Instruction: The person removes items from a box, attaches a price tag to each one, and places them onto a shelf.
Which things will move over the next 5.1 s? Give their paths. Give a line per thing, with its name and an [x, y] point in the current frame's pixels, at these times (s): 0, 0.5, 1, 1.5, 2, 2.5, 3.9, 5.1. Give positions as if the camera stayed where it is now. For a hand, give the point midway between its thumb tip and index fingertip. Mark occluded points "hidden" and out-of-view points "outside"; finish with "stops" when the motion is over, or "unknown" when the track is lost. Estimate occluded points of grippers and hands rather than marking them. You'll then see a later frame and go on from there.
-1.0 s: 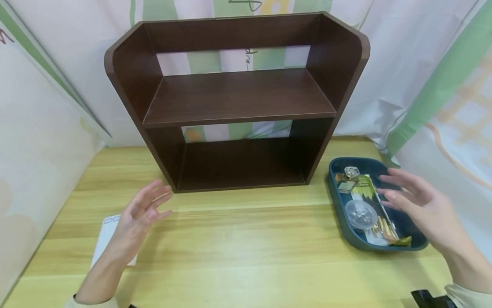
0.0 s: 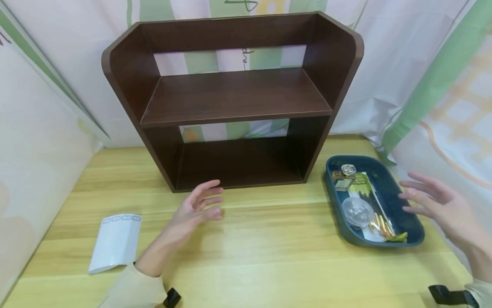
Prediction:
clear round jar of metal beads: [357, 212] [357, 212] [357, 212] [357, 212] [357, 212] [357, 212] [365, 212] [370, 213]
left hand: [230, 195] [259, 195] [286, 199] [312, 205] [345, 204] [367, 202] [381, 209] [384, 213]
right hand: [419, 184] [420, 185] [406, 189] [402, 186] stops

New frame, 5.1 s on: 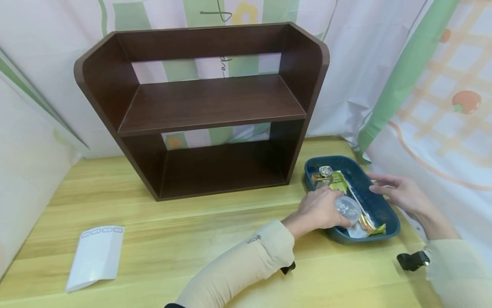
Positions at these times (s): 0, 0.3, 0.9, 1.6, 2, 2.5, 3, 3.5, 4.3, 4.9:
clear round jar of metal beads: [347, 210] [346, 207] [341, 197] [311, 196] [278, 196] [238, 207] [212, 221] [204, 229] stops
left hand: [359, 209] [359, 206] [356, 195] [326, 194] [293, 194] [253, 205] [227, 217] [219, 226] [218, 224] [150, 218]
right hand: [378, 182] [378, 182] [379, 182] [378, 182] [378, 181] [376, 183] [377, 183] [377, 183] [377, 181] [324, 168]

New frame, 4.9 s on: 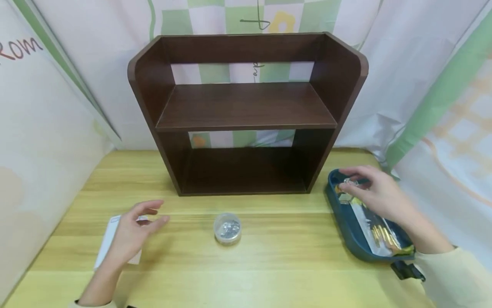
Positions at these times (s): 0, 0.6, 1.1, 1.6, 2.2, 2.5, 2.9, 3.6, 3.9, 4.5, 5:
white label sheet: [118, 240] [123, 240] [123, 242] [127, 240] [143, 229] [151, 229] [156, 230] [157, 223] stops
small price tag sticker: [114, 220] [114, 220] [114, 222] [117, 216] [141, 201] [150, 200] [153, 200] [157, 195] stops
left hand: [177, 210] [126, 223] [124, 229] [132, 226] [153, 211] [161, 210] [165, 211] stops
right hand: [350, 178] [274, 181] [233, 191] [211, 198] [185, 200] [173, 196] [164, 198] [169, 194] stops

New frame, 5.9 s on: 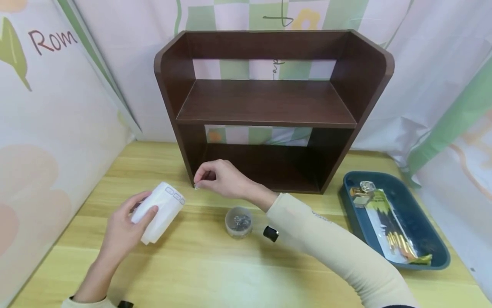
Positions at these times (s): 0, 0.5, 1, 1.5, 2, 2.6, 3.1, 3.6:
white label sheet: [159, 212] [123, 207] [138, 214] [150, 222] [156, 223] stops
small price tag sticker: [196, 186] [220, 200] [235, 214] [239, 216] stops
left hand: [164, 201] [129, 196] [144, 207] [153, 214] [166, 222] [187, 225] [226, 221] [245, 218]
right hand: [206, 186] [230, 199] [246, 211] [250, 215] [252, 216] [253, 215] [256, 209] [313, 143]

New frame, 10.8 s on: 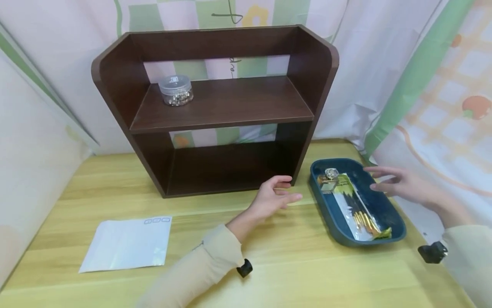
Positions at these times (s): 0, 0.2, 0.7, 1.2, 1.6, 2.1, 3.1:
small glass perfume bottle: [327, 181] [327, 181] [327, 181] [328, 183] [329, 184] [330, 186] [339, 188]
left hand: [307, 187] [320, 189] [339, 186] [343, 183] [343, 181] [344, 185] [353, 183]
right hand: [378, 179] [380, 186] [383, 190] stops

